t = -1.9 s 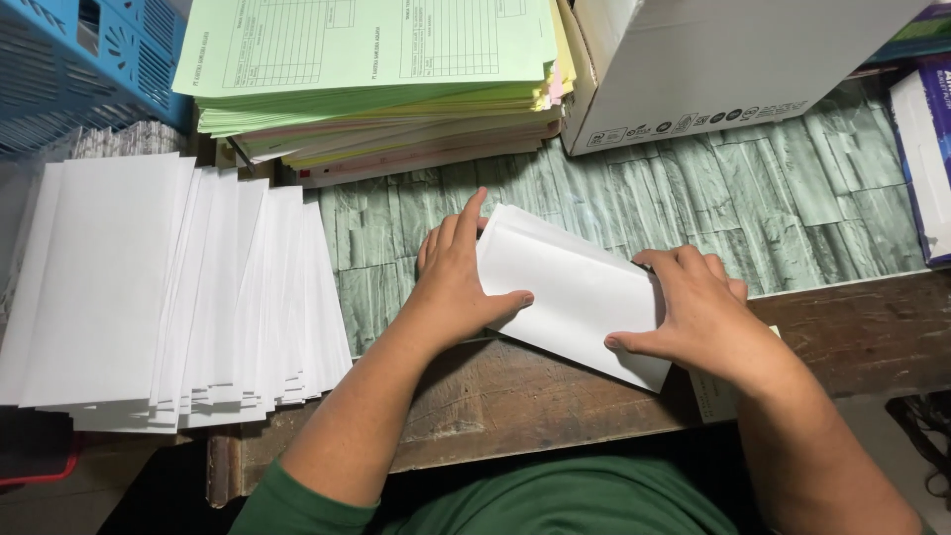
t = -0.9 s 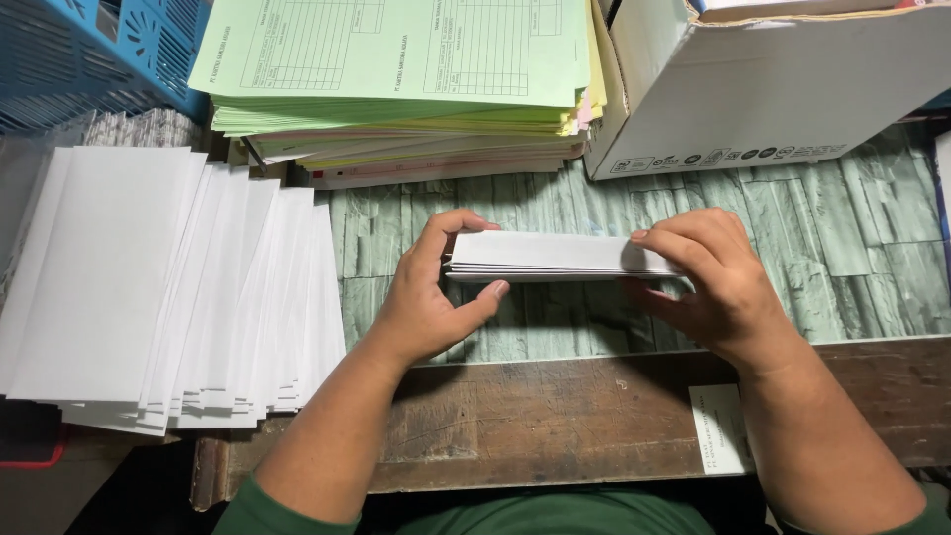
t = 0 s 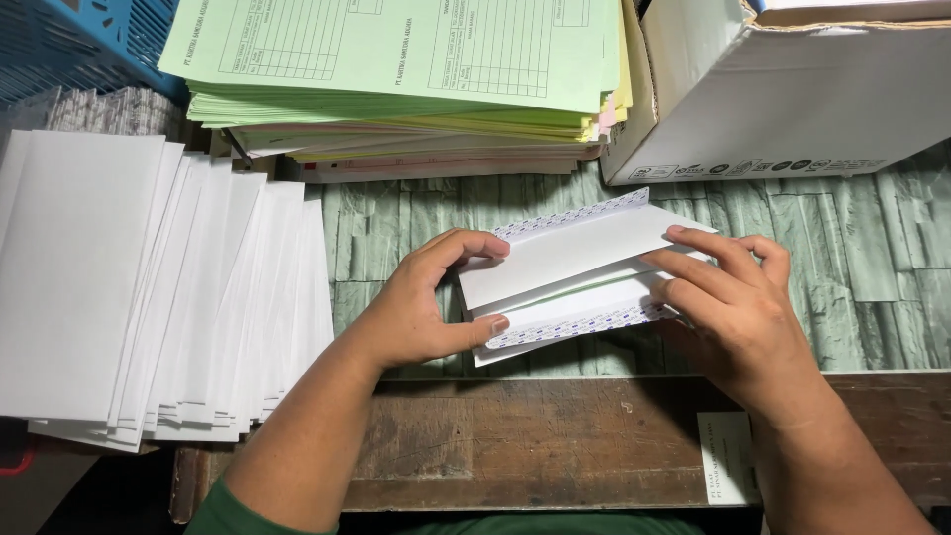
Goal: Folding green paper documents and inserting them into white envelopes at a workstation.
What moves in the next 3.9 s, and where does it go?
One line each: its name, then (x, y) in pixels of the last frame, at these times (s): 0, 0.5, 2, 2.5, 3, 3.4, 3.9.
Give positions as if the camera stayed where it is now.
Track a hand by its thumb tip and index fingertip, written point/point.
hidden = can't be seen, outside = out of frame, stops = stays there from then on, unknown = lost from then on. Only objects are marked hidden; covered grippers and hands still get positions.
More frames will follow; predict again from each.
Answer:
small stack of white envelopes: (572, 318) (563, 313) (561, 334) (567, 306) (564, 295) (645, 293) (645, 293)
single white envelope with patterned flap: (576, 250) (570, 246) (579, 268) (578, 226) (510, 163) (584, 252) (581, 266)
left hand: (502, 326)/(503, 256) (481, 294)/(495, 260) (507, 350)/(516, 301) (477, 287)/(495, 246) (406, 232)/(411, 206) (524, 340)/(543, 320) (551, 363)/(579, 363)
right hand: (645, 306)/(655, 294) (620, 339)/(633, 303) (616, 325)/(601, 297) (632, 317)/(623, 279) (616, 339)/(606, 293) (755, 236)/(716, 230) (689, 245)/(706, 209)

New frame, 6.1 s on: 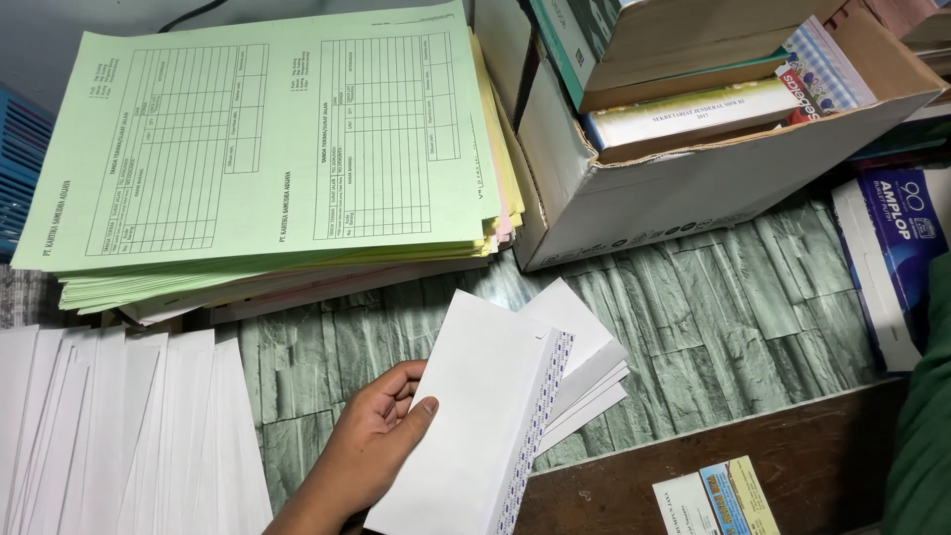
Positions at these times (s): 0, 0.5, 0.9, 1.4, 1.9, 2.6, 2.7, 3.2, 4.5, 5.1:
small stack of white envelopes: (580, 364) (580, 364) (580, 364) (580, 364) (580, 364) (580, 364) (580, 364) (518, 392) (510, 411) (513, 442)
single white envelope with patterned flap: (468, 416) (468, 419) (469, 425) (463, 462) (479, 480) (506, 436) (521, 429) (509, 411) hidden hidden
left hand: (435, 401)/(455, 379) (435, 400)/(455, 380) (435, 402)/(454, 380) (425, 407)/(436, 362) (421, 425)/(448, 392) (372, 407)/(397, 375) (381, 410)/(397, 374) (501, 530)/(467, 385) (448, 533)/(446, 389) outside/(440, 418)

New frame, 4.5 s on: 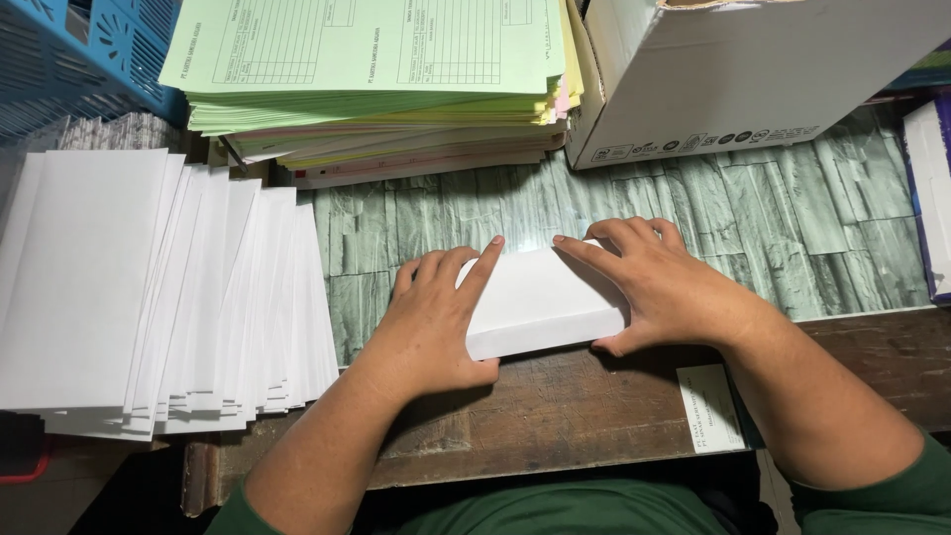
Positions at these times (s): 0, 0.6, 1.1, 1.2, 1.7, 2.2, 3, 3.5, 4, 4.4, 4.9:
small stack of white envelopes: (547, 300) (547, 328) (537, 328) (537, 310) (538, 237) (536, 235) (534, 222) (551, 274) (544, 249) (529, 226) (526, 219)
left hand: (486, 367)/(496, 245) (519, 382)/(487, 274) (487, 328)/(485, 310) (479, 314)/(481, 299) (450, 250)/(424, 219) (454, 259)/(437, 232) (488, 285)/(486, 261) (489, 300)/(509, 280) (464, 259)/(457, 246) (455, 235)/(432, 212) (437, 245)/(414, 204)
right hand: (600, 354)/(562, 244) (613, 382)/(556, 268) (600, 388)/(552, 255) (590, 349)/(569, 217) (615, 230)/(634, 203) (616, 231)/(628, 202) (593, 299)/(595, 250) (648, 348)/(732, 247) (636, 226)/(645, 219) (619, 218)/(637, 203) (600, 228)/(600, 200)

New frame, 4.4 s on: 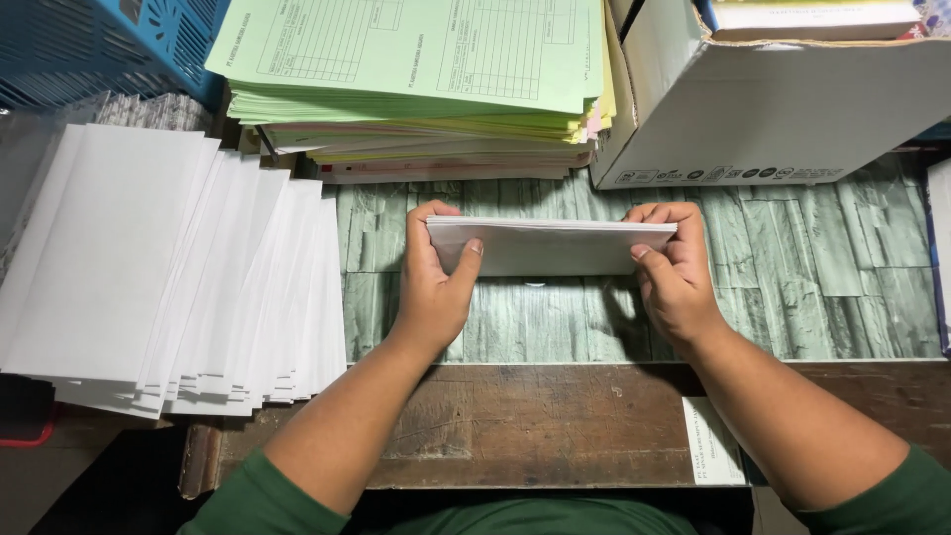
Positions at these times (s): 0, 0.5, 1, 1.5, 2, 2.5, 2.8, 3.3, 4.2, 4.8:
bunch of white envelopes: (104, 253) (104, 253) (105, 251) (91, 257) (87, 261) (80, 254) (83, 254) (65, 248) (49, 247) (45, 235)
left hand: (475, 245)/(455, 221) (456, 253)/(437, 211) (207, 238)/(50, 177) (142, 263)/(24, 180) (144, 257)/(13, 173) (76, 253)/(43, 183) (130, 250)/(37, 177) (104, 240)/(33, 183) (56, 256)/(30, 173) (40, 250)/(22, 156)
right hand: (637, 243)/(657, 229) (616, 250)/(619, 223) (613, 249)/(614, 222) (612, 248)/(616, 223) (611, 247)/(615, 222) stops

